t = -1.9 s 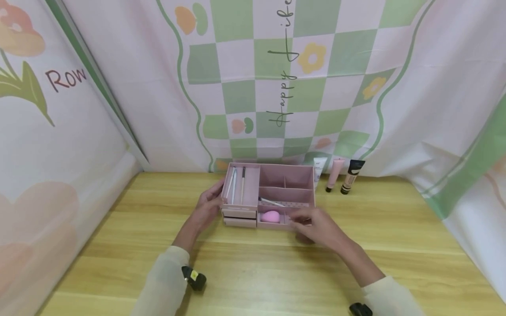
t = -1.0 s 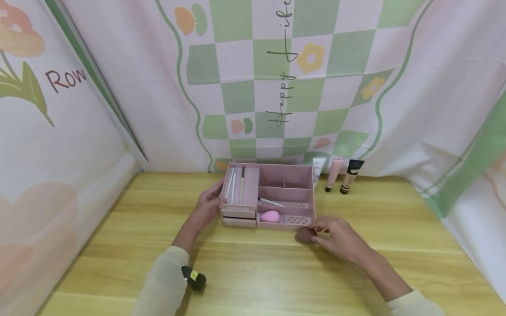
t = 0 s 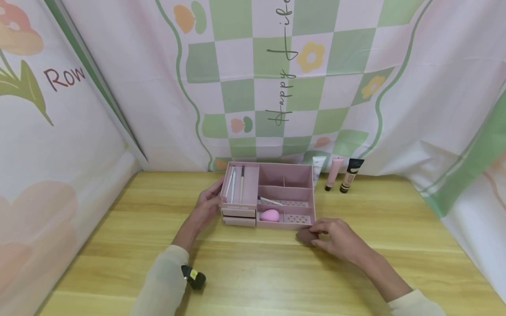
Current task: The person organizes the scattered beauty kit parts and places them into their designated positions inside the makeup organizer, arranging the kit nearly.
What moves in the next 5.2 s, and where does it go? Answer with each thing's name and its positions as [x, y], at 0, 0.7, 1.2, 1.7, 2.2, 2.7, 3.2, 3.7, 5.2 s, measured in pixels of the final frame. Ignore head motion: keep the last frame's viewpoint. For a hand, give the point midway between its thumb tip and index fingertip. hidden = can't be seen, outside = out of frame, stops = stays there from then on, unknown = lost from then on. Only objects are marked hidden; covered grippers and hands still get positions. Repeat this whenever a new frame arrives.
brown makeup sponge: [306, 236] [307, 236] [307, 235] [306, 230] [303, 217] [297, 215] stops
right hand: [321, 237] [323, 237] [322, 236] [322, 230] [319, 218] [311, 215] [308, 216] [308, 218] [317, 210]

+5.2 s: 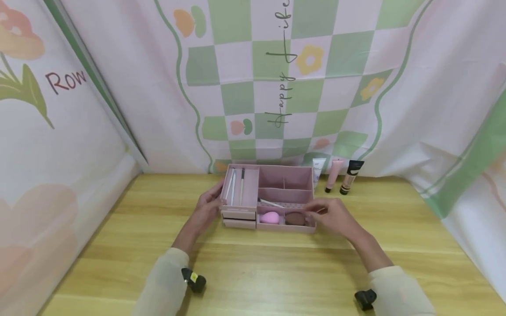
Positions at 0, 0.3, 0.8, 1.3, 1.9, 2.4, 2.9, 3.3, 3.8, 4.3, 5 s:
black and beige foundation tube: [351, 177] [351, 177] [351, 177] [351, 177] [349, 176] [350, 176] [353, 169] [357, 161] [355, 154] [343, 151] [311, 156]
right hand: [317, 212] [332, 198] [369, 169] [373, 163] [361, 170] [362, 170] [366, 162] [371, 152] [368, 145] [357, 141] [323, 146]

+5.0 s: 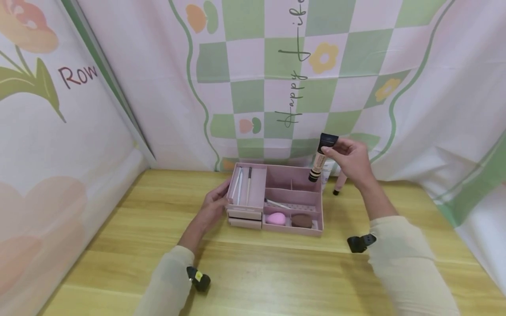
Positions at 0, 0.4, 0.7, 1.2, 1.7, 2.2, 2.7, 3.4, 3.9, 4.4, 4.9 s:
black and beige foundation tube: [321, 158] [304, 160] [298, 163] [283, 170] [275, 177] stops
right hand: [333, 148] [316, 151] [308, 154] [294, 162] [285, 171] [283, 174] [281, 174] [286, 172] [296, 170] [321, 164] [345, 162]

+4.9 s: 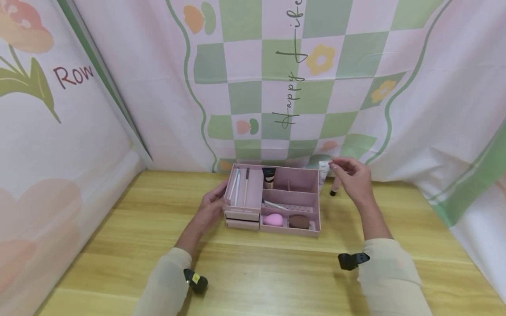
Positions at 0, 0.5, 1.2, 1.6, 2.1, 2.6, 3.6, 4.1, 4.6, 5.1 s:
pink tube with black cap: [336, 184] [336, 184] [336, 184] [339, 178] [338, 178] [340, 178] [347, 166] [334, 160] [309, 167] [297, 176]
right hand: [342, 163] [362, 163] [361, 164] [351, 165] [350, 166] [353, 166] [360, 153] [349, 145] [321, 154] [311, 166]

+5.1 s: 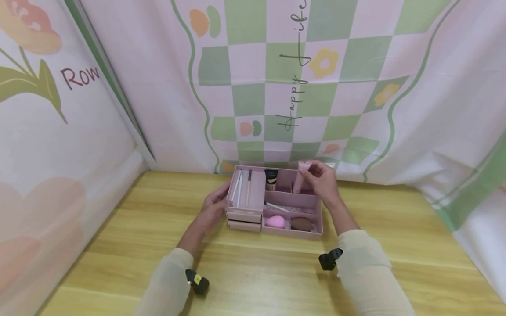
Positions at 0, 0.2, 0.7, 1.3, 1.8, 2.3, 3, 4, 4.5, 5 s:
right hand: [313, 168] [312, 171] [309, 176] [308, 176] [321, 165] [352, 160] [337, 167] [341, 165] [350, 149] [351, 141]

